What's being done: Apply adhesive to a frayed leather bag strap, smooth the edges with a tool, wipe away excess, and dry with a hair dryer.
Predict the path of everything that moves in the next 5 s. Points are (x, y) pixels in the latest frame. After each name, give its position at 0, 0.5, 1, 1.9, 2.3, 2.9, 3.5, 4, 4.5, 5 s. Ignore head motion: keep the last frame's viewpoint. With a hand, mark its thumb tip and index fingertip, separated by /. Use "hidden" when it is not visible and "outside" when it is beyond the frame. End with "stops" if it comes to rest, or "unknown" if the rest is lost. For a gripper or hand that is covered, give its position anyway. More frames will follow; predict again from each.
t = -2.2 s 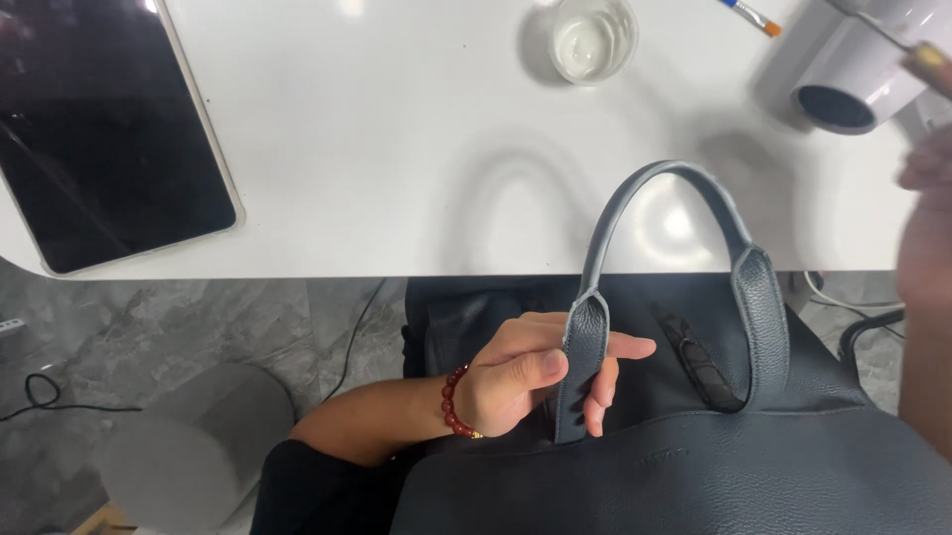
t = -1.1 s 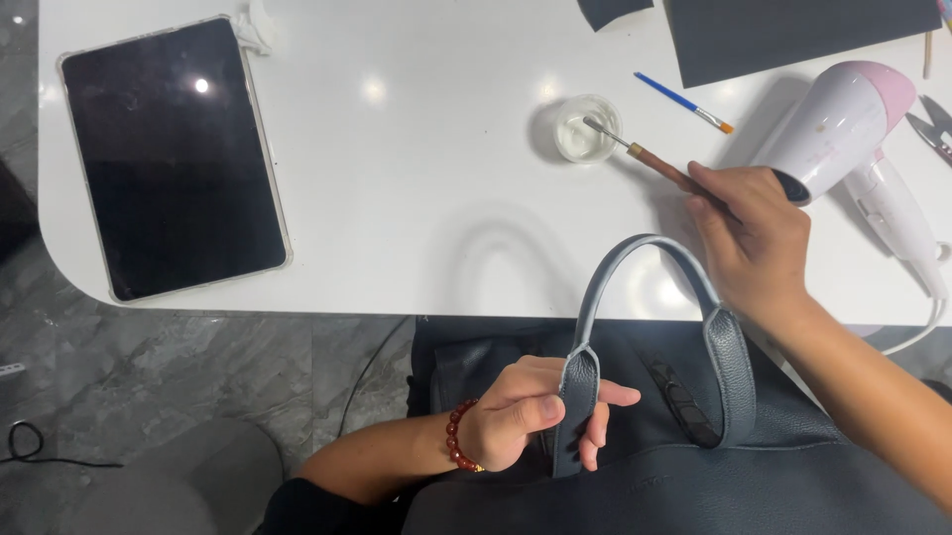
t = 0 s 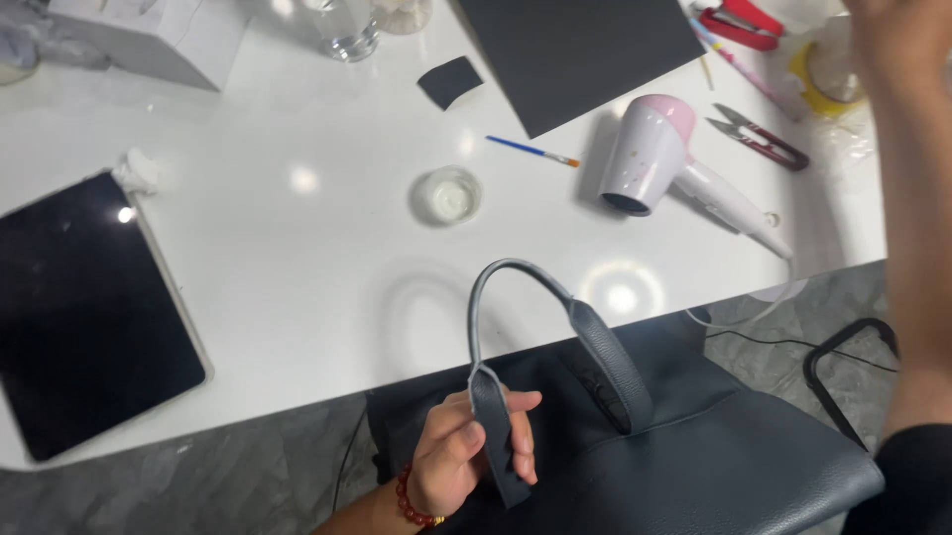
dark leather bag with strap handle: (640, 450) (571, 461) (565, 462) (561, 482) (571, 474) (564, 470) (558, 467) (564, 467) (565, 471) (569, 474)
crumpled white tissue: (138, 172) (138, 172) (138, 172) hidden hidden (398, 358) (429, 392) (435, 388) (430, 388) (419, 420)
left hand: (474, 422)/(532, 397) (476, 415)/(543, 397) (486, 429)/(546, 402) (490, 459)/(530, 413) (190, 192)/(180, 200) (437, 348)/(436, 334) (476, 389)/(463, 376) (481, 398)/(464, 382) (484, 389)/(467, 386) (478, 406)/(475, 394)
right hand: outside (742, 166)/(742, 148) (693, 199)/(706, 148) (569, 244)/(551, 257) (589, 248)/(566, 254) (572, 279)/(560, 259) (575, 286)/(568, 272) (571, 290)/(569, 272) (584, 290)/(572, 270) (592, 287)/(579, 268)

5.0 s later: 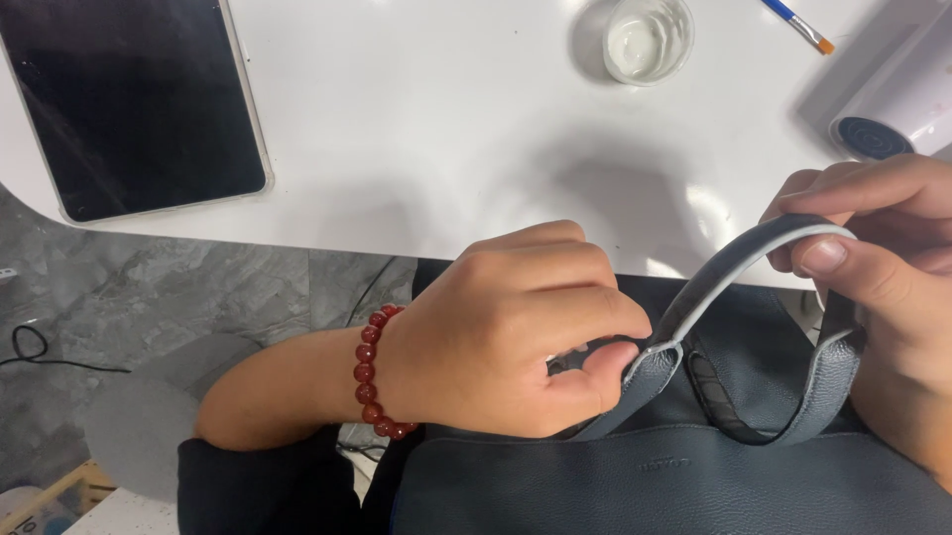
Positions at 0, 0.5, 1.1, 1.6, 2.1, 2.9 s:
crumpled white tissue: (573, 357) (593, 351) (594, 333) (538, 277) (579, 245) hidden
left hand: (619, 348)/(632, 337) (637, 356)/(624, 353) (624, 343)/(612, 340) (570, 270)/(579, 284) (580, 254)/(585, 198) outside
right hand: (809, 245)/(806, 212) (804, 244)/(798, 211) (805, 248)/(802, 215) (807, 241)/(802, 219) (804, 228)/(799, 206) (820, 218)/(815, 194)

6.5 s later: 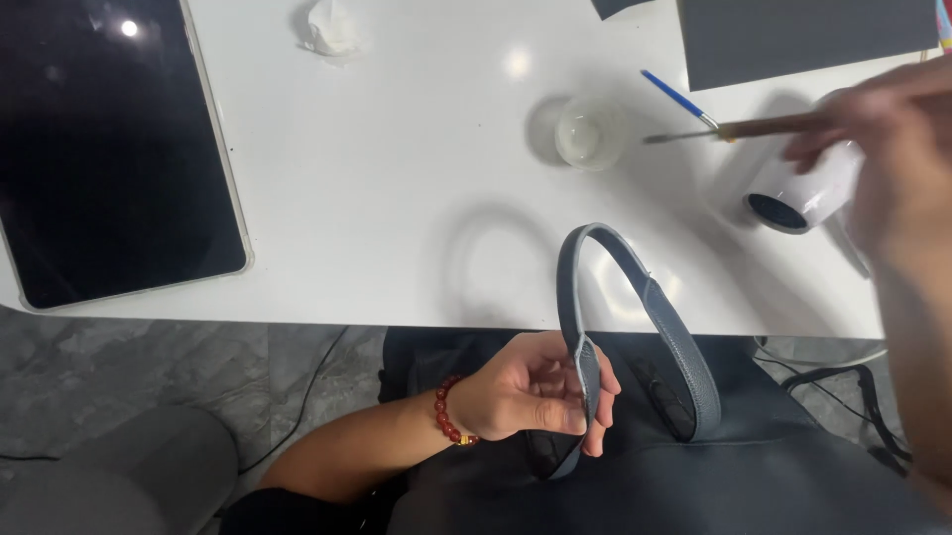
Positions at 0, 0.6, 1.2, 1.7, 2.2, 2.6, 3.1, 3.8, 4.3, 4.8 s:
dark leather bag with strap handle: (640, 461) (633, 441) (626, 438) (622, 439) (617, 440) (615, 442) (612, 450) stops
wooden-handled metal applicator tool: (773, 126) (689, 132) (706, 125) (719, 124) (840, 175) (859, 372) (799, 394) (812, 382) (806, 391) (804, 394)
left hand: (580, 419)/(602, 397) (574, 404)/(599, 377) (577, 395)/(589, 379) (573, 395)/(585, 380) (578, 388)/(586, 374) (576, 394)/(577, 380) (578, 413)/(578, 395) (577, 417)/(578, 395) stops
right hand: (807, 104)/(811, 116) (726, 112)/(730, 127) (774, 112)/(756, 149) (800, 102)/(778, 142) (893, 170)/(876, 210) (881, 373)/(881, 368) (817, 420)/(828, 410) (825, 435)/(834, 421) (819, 426)/(836, 412) (801, 421)/(824, 408)

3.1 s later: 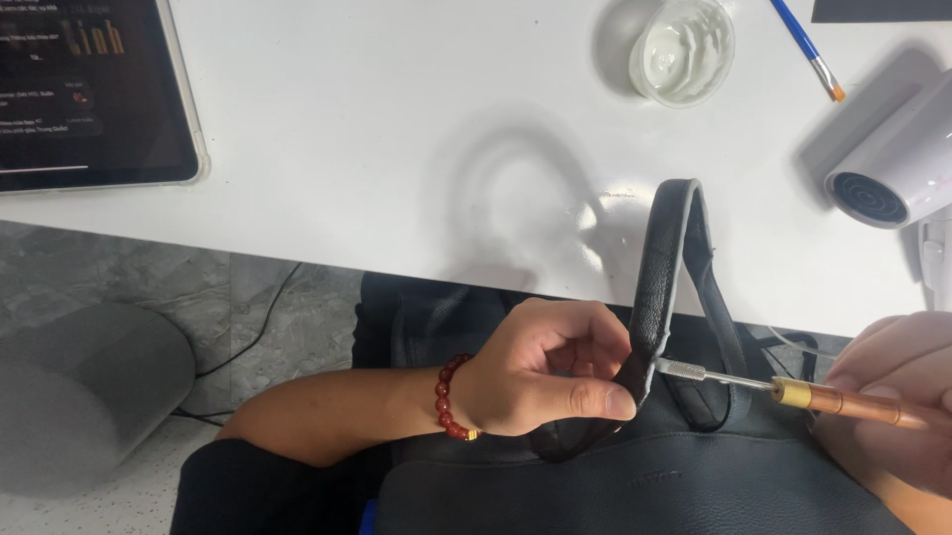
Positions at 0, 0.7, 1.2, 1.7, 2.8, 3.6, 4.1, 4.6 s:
wooden-handled metal applicator tool: (833, 401) (846, 390) (838, 399) (837, 402) (836, 412) (826, 423) stops
right hand: (843, 430)/(866, 425) (844, 443)/(865, 434) (841, 435)/(870, 426) (825, 428)/(858, 420) (809, 435)/(861, 423) (816, 425)/(868, 413) (828, 433)/(881, 411) (811, 435)/(858, 413)

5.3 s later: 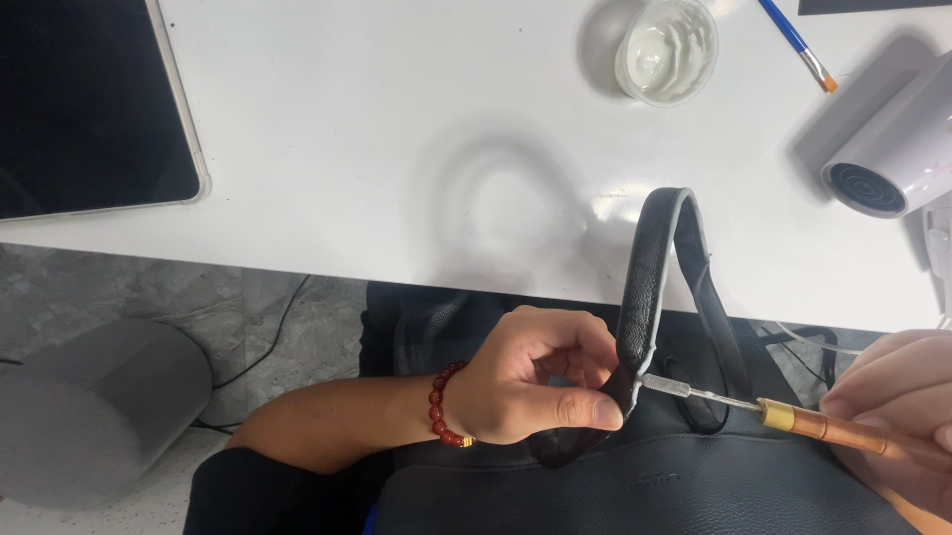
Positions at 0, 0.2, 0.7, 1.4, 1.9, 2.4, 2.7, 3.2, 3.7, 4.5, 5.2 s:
wooden-handled metal applicator tool: (814, 425) (808, 427) (802, 422) (800, 432) (801, 438) (802, 441) (797, 445) (821, 447) (837, 449) (819, 429) (789, 417)
left hand: (610, 414)/(610, 390) (610, 415)/(611, 389) (611, 413)/(618, 388) (616, 413)/(626, 386) (615, 410)/(627, 385) (618, 411)/(629, 386) (615, 410)/(626, 387) (617, 415)/(618, 387) (612, 415)/(612, 390) (610, 415)/(611, 387) (616, 416)/(626, 389)
right hand: (814, 425)/(860, 421) (816, 430)/(859, 420) (799, 424)/(850, 418) (803, 442)/(847, 432) (812, 456)/(848, 440) (824, 457)/(850, 435) (820, 461)/(849, 438) (838, 460)/(859, 440) (871, 459)/(872, 437) (816, 429)/(849, 425) (781, 423)/(834, 419)

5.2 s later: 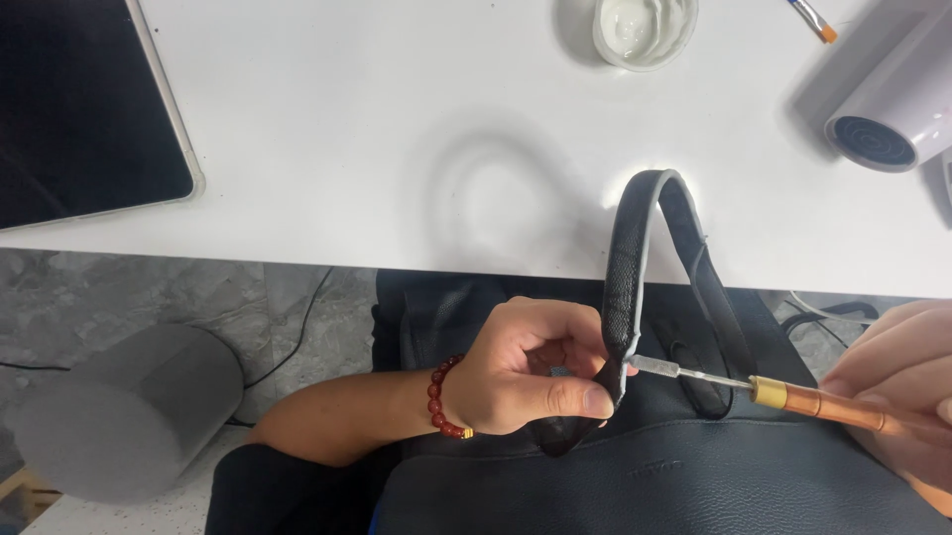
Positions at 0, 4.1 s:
dark leather bag with strap handle: (652, 441) (592, 463)
left hand: (603, 404)/(613, 377) (509, 410)/(558, 383)

